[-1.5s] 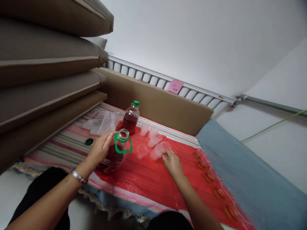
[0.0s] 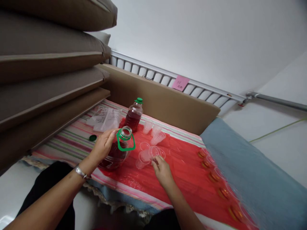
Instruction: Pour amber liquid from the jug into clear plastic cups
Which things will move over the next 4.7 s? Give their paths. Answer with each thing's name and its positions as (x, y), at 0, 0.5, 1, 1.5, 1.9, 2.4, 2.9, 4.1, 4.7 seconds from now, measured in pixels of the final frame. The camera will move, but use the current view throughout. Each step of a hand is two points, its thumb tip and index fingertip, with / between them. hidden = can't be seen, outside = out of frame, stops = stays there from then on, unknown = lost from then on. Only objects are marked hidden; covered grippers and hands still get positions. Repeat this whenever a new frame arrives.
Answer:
clear plastic cup: (154, 152) (154, 152) (154, 152) (154, 152) (154, 152) (161, 154) (157, 150) stops
clear plastic cup: (158, 155) (172, 162) (166, 163) (172, 167) (171, 166) (173, 167) (175, 167) (167, 160) (166, 160)
right hand: (153, 161)/(151, 162) (166, 167)/(170, 172) (163, 168)/(161, 171) (170, 170)/(169, 171) (172, 172)/(170, 168) (163, 159)/(161, 156) (159, 152)/(158, 152) (164, 166)/(164, 161) (160, 169)/(160, 165)

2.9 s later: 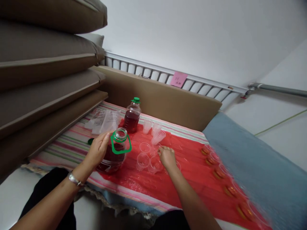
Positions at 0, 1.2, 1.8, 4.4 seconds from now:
large open jug with green handle: (114, 153) (113, 155) (112, 155) (99, 171)
clear plastic cup: (177, 167) (168, 159) stops
left hand: (110, 134)/(116, 133) (110, 134)/(116, 133) (110, 134)/(116, 133) (63, 169)/(70, 164)
right hand: (159, 152)/(158, 152) (164, 167)/(165, 160) (160, 170)/(160, 165) (133, 175)/(130, 182)

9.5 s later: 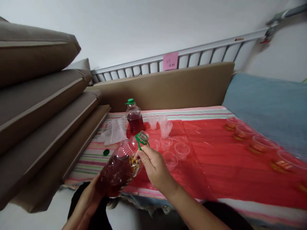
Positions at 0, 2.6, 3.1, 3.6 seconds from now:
large open jug with green handle: (121, 166) hidden hidden (120, 157)
clear plastic cup: hidden (221, 127) (214, 122) (182, 121)
right hand: (139, 150)/(136, 160) (224, 130)/(221, 131) (215, 123)/(216, 123) (147, 143)/(142, 141)

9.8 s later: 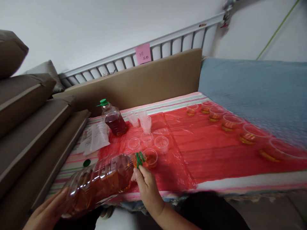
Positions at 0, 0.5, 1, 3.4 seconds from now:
large open jug with green handle: (101, 182) (101, 169) (98, 169) (95, 166)
right hand: (136, 167)/(134, 179) (112, 159)/(111, 173) (86, 161)/(86, 173) (163, 118)/(162, 115)

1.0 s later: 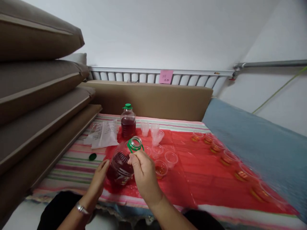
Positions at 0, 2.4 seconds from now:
left hand: (110, 160)/(112, 159) (119, 162)/(108, 146)
right hand: (133, 154)/(129, 165) (182, 136)/(181, 134)

